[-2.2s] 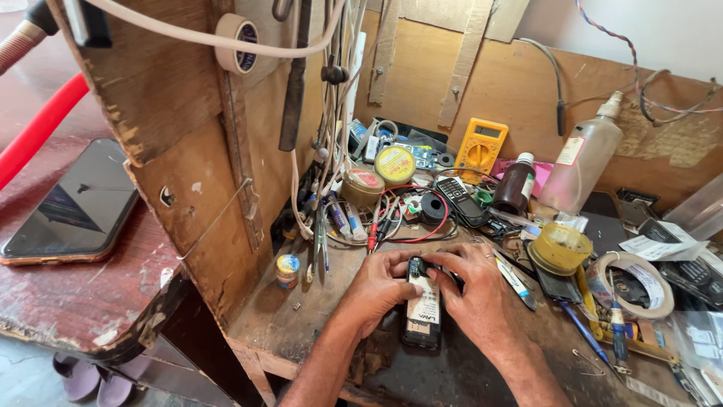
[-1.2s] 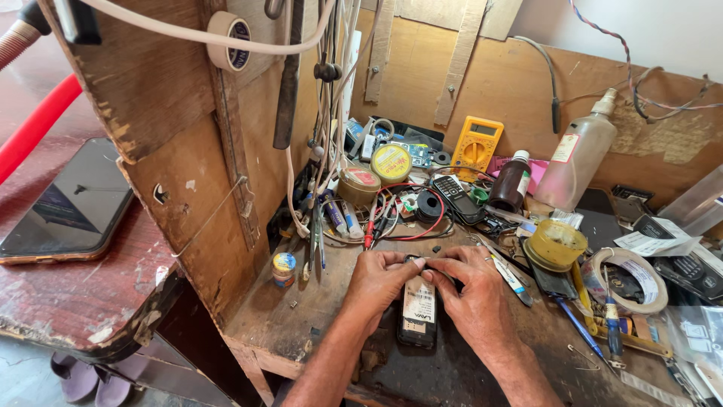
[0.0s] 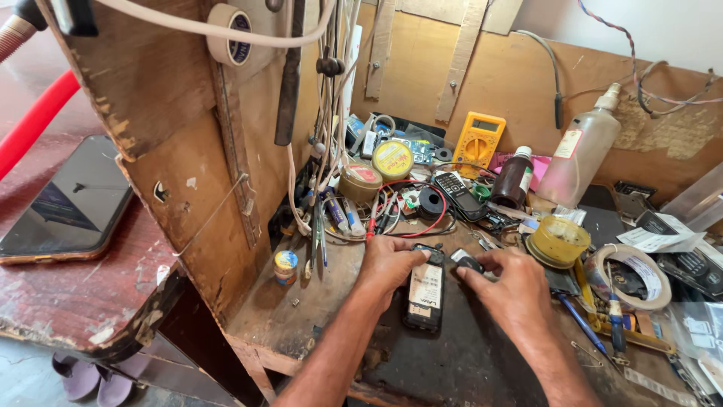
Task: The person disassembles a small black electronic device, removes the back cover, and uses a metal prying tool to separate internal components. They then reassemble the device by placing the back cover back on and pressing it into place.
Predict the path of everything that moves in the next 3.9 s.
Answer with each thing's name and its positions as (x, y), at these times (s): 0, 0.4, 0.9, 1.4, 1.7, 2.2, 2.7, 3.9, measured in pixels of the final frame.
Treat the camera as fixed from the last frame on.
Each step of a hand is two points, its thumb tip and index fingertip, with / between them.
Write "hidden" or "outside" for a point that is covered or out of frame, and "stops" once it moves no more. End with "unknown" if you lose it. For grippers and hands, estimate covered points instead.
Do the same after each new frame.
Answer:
black keypad phone: (425, 289) (442, 278) (439, 276) (440, 277) (440, 276) (440, 277) (442, 272) (447, 274)
small black phone cover piece: (467, 261) (468, 243) (457, 241) (450, 243) stops
left hand: (428, 255)/(428, 255) (447, 245)/(445, 242) (439, 232)/(441, 241) (427, 222)/(439, 237) (433, 224)/(442, 237) (446, 238)/(442, 241) (444, 235)/(445, 235) (448, 235)/(448, 233)
right hand: (461, 274)/(480, 259) (470, 254)/(479, 236) (460, 253)/(467, 233) (451, 256)/(456, 236) (448, 257)/(454, 238) (447, 258)/(453, 238) (472, 234)/(467, 236) (458, 229)/(458, 237)

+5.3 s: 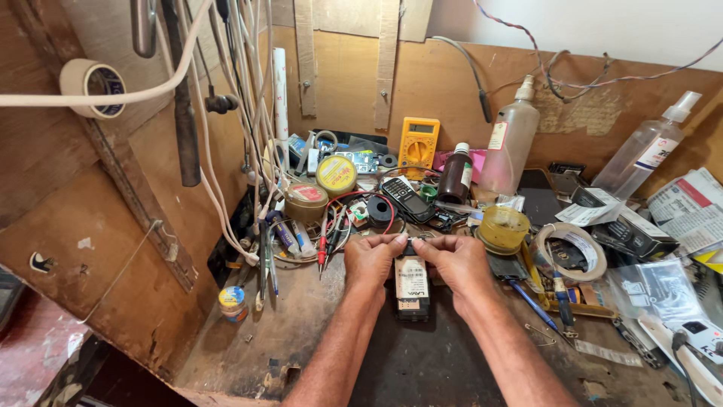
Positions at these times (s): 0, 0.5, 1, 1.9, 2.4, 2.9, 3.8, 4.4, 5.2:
black keypad phone: (411, 279) (395, 265) (393, 265) (408, 274) (396, 287) (362, 247) (372, 249) (376, 250) (387, 248)
small black phone cover piece: (410, 248) (381, 237) (367, 242) hidden hidden (368, 218) hidden hidden hidden
left hand: (405, 235)/(405, 237) (369, 229)/(372, 228) (373, 242)/(372, 234) (373, 252)/(383, 240) (384, 299)/(381, 286) (362, 260)/(359, 243) (377, 237)/(385, 227) (355, 234)/(387, 230) (387, 234)/(393, 234)
right hand: (416, 244)/(420, 248) (409, 269)/(406, 268) (408, 291)/(415, 263) (428, 288)/(436, 274) (420, 293)/(431, 264) (482, 276)/(481, 268) (440, 282)/(445, 282) (442, 283)/(446, 282) (440, 273)/(443, 268)

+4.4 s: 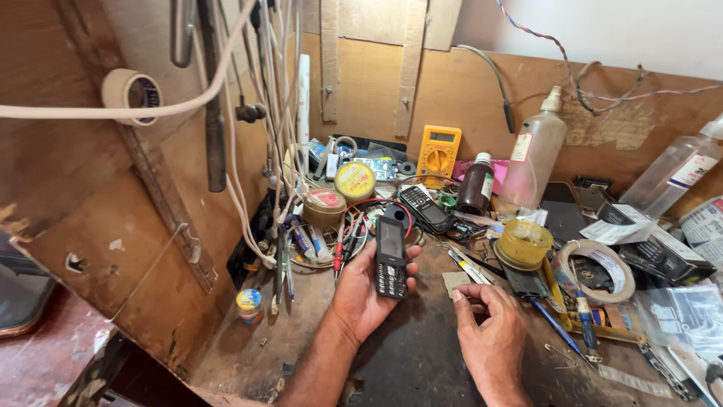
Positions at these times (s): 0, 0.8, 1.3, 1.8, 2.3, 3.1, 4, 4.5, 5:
metal prying tool with yellow band: (463, 265) (463, 265) (463, 265) (465, 260) (466, 257) (455, 291) stops
left hand: (370, 240)/(403, 237) (403, 242)/(409, 241) (409, 242)/(404, 240) (408, 246)/(402, 240) (409, 249)/(409, 241) (404, 245)/(400, 245) (406, 249)/(400, 242) stops
right hand: (457, 294)/(461, 293) (456, 284)/(460, 278) (484, 277)/(488, 272) (476, 268)/(485, 269) (474, 258)/(481, 254) (436, 285)/(440, 271) stops

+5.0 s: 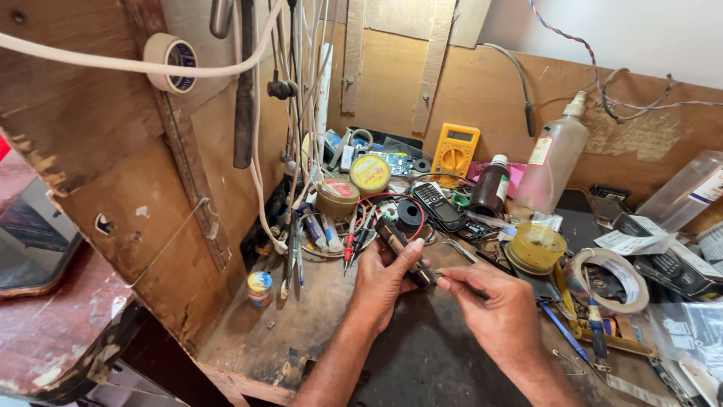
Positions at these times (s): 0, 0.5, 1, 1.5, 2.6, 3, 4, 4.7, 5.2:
metal prying tool with yellow band: (468, 287) (466, 282) (463, 274) (466, 277) (476, 297) (473, 297) (475, 301) (472, 298) (470, 297)
left hand: (416, 246)/(408, 239) (422, 244)/(410, 238) (423, 244)/(413, 239) (422, 245)/(411, 237) (408, 243)/(420, 235) (408, 239)/(402, 231) (415, 248)/(398, 226) (423, 249)/(399, 223) (425, 250)/(402, 230)
right hand: (446, 284)/(447, 272) (443, 274)/(444, 261) (442, 275)/(442, 264) (442, 273)/(443, 263) (455, 286)/(462, 275) (453, 286)/(459, 272) (451, 287)/(457, 274) stops

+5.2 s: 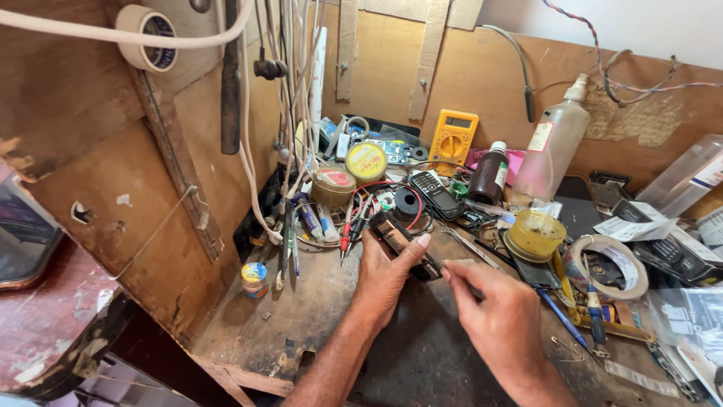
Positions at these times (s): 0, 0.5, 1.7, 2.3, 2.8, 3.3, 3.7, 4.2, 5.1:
black keypad phone: (403, 246) (401, 245) (403, 243) (403, 246) (413, 239) (408, 239) (412, 242) (414, 241) (420, 227)
metal prying tool with yellow band: (469, 286) (434, 261) (460, 281) (477, 281) (461, 278) (475, 281) (469, 278) (467, 279) (467, 254)
left hand: (423, 239)/(399, 219) (420, 236)/(396, 218) (412, 233)/(404, 222) (397, 231)/(406, 230) (422, 231)/(414, 223) (408, 229)/(411, 216) (411, 232)/(412, 214) (413, 229)/(414, 216) (423, 217)/(419, 209)
right hand: (449, 274)/(451, 263) (442, 277)/(441, 262) (446, 279)/(446, 266) (454, 266)/(453, 259) (441, 270)/(454, 264) (453, 266)/(456, 254) (443, 269)/(445, 254) (443, 272)/(445, 256) (447, 251)/(447, 240)

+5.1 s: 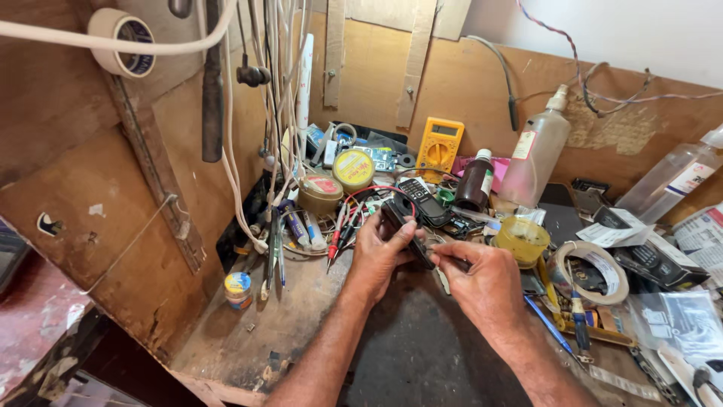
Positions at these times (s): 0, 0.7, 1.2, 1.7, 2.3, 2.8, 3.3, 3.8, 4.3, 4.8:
metal prying tool with yellow band: (454, 261) (458, 259) (461, 256) (456, 259) (470, 265) (465, 267) (454, 261) (461, 260) (463, 263) (467, 263)
left hand: (411, 224)/(407, 216) (414, 219)/(404, 208) (417, 219)/(406, 210) (414, 216)/(399, 207) (401, 215)/(408, 205) (418, 226)/(424, 207) (420, 230)/(424, 207) (413, 224)/(420, 205) (420, 230)/(424, 203) (412, 222)/(419, 201)
right hand: (435, 258)/(435, 247) (436, 254)/(436, 244) (439, 254)/(438, 249) (439, 249)/(441, 238) (449, 256)/(451, 248) (429, 262)/(452, 270) (431, 260)/(432, 259) (438, 254)/(438, 252) (423, 270)/(443, 253) (434, 262)/(447, 244)

